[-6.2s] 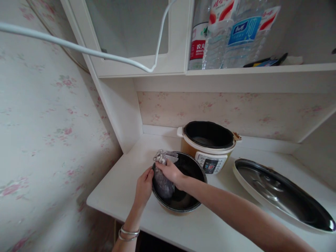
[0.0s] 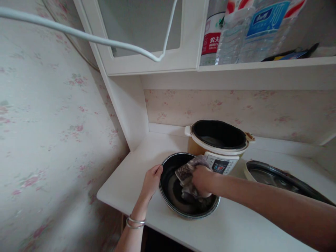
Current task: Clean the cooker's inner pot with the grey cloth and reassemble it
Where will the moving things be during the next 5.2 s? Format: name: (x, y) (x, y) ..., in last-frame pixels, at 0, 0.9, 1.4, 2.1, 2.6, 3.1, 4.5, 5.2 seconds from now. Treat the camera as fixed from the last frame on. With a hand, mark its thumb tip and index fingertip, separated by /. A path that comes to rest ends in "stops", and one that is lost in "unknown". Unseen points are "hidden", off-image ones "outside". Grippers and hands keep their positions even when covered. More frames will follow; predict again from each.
grey patterned cloth: hidden (189, 185) (183, 187) (175, 189) (174, 177) hidden (226, 190) (206, 194)
black and gold inner pot: (189, 186) (188, 184) (187, 183) (187, 183) (189, 185) (189, 186) (182, 184) (175, 178)
left hand: (162, 166)/(166, 170) (161, 166)/(164, 167) (161, 167)/(164, 168) (161, 167)/(164, 167) (163, 167)/(166, 169) (162, 167)/(163, 166) (175, 206)/(177, 203) (173, 201)/(174, 198)

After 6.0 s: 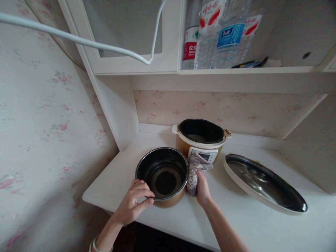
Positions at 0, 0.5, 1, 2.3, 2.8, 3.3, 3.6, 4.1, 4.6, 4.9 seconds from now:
grey patterned cloth: (195, 172) (197, 173) (199, 184) (189, 175) (184, 173) (183, 174) (185, 171) (184, 173) (179, 180) (179, 167)
black and gold inner pot: (162, 176) (165, 177) (165, 175) (161, 168) (156, 167) (156, 164) (158, 164) (153, 174) (149, 172) (148, 176)
left hand: (153, 200)/(155, 200) (154, 202)/(156, 202) (150, 198)/(155, 199) (159, 184)/(157, 192) (142, 162)/(134, 174) (171, 180)/(172, 180) (161, 184)/(160, 189) (133, 162)/(126, 173) (129, 179)/(124, 167) (127, 167)/(127, 153)
right hand: (195, 169)/(191, 171) (197, 172)/(193, 173) (197, 190)/(195, 194) (188, 176)/(184, 177) (184, 175)/(182, 177) (183, 175)/(180, 178) (185, 172)/(182, 173) (185, 168)/(182, 168) (180, 174)/(177, 176) (177, 160)/(174, 161)

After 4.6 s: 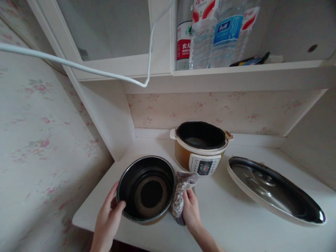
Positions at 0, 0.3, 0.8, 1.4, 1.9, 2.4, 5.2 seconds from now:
grey patterned cloth: (181, 194) (180, 179) (173, 166) (197, 209) (207, 206) (184, 166) (195, 141)
black and gold inner pot: (146, 189) (144, 195) (147, 190) (161, 179) (163, 183) stops
left hand: (124, 199)/(117, 184) (120, 184)/(121, 166) (128, 174)/(131, 164) (135, 175)/(141, 168) (219, 248)/(195, 193) (186, 161)/(178, 149) (195, 140)/(197, 139)
right hand: (182, 188)/(178, 189) (177, 170)/(174, 172) (170, 159)/(167, 161) (198, 194)/(194, 194) (208, 192)/(197, 196) (247, 214)/(232, 211) (216, 219)/(210, 222)

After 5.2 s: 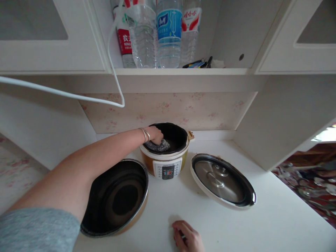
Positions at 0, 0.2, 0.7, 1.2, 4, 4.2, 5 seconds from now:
grey patterned cloth: (159, 146) (160, 145) (177, 135) (177, 137) (175, 134) (176, 130) (69, 146)
left hand: (159, 144)/(161, 143) (165, 146)/(164, 145) (176, 131)/(179, 132) (180, 135)/(181, 135) (174, 127)/(174, 127) (173, 123)/(175, 123) (70, 144)/(70, 145)

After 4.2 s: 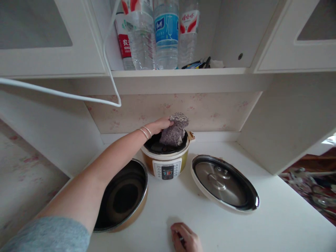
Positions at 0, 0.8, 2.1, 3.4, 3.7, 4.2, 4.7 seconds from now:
grey patterned cloth: (175, 130) (77, 142) (43, 211) stops
black and gold inner pot: (121, 197) (121, 197) (119, 195) (159, 124) (164, 127) (164, 135) (164, 138)
left hand: (173, 124)/(176, 123) (75, 142)/(75, 143) (79, 209)/(83, 198) (126, 117)/(132, 112) (138, 118)/(142, 115) (140, 133)/(144, 132) (141, 137)/(143, 135)

